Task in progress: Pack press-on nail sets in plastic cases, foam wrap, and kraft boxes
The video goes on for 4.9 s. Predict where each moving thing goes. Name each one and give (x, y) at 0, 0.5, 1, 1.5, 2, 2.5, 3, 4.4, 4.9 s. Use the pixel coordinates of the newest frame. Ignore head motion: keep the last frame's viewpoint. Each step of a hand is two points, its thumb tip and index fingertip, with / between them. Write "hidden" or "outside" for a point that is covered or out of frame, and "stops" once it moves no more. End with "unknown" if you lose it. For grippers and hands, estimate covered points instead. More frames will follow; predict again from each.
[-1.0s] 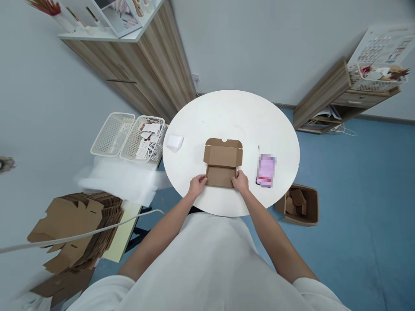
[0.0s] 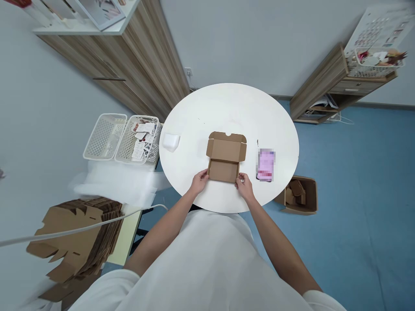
white foam-wrapped nail case: (171, 141) (171, 141) (171, 141) (173, 142) (192, 151) (223, 168) (224, 170) (222, 167) (222, 167)
left hand: (209, 175)/(209, 169) (174, 157)/(171, 153) (167, 142)/(165, 137) (169, 146)/(168, 139) (186, 156)/(188, 147) (216, 172)/(222, 164) (219, 176)/(219, 173) (206, 144)/(213, 146) (199, 156)/(208, 156)
right hand: (238, 178)/(238, 174) (203, 169)/(205, 164) (171, 143)/(180, 140) (174, 148)/(179, 141) (192, 161)/(200, 152) (226, 179)/(230, 167) (227, 180)/(227, 174) (243, 157)/(241, 148) (244, 179)/(239, 162)

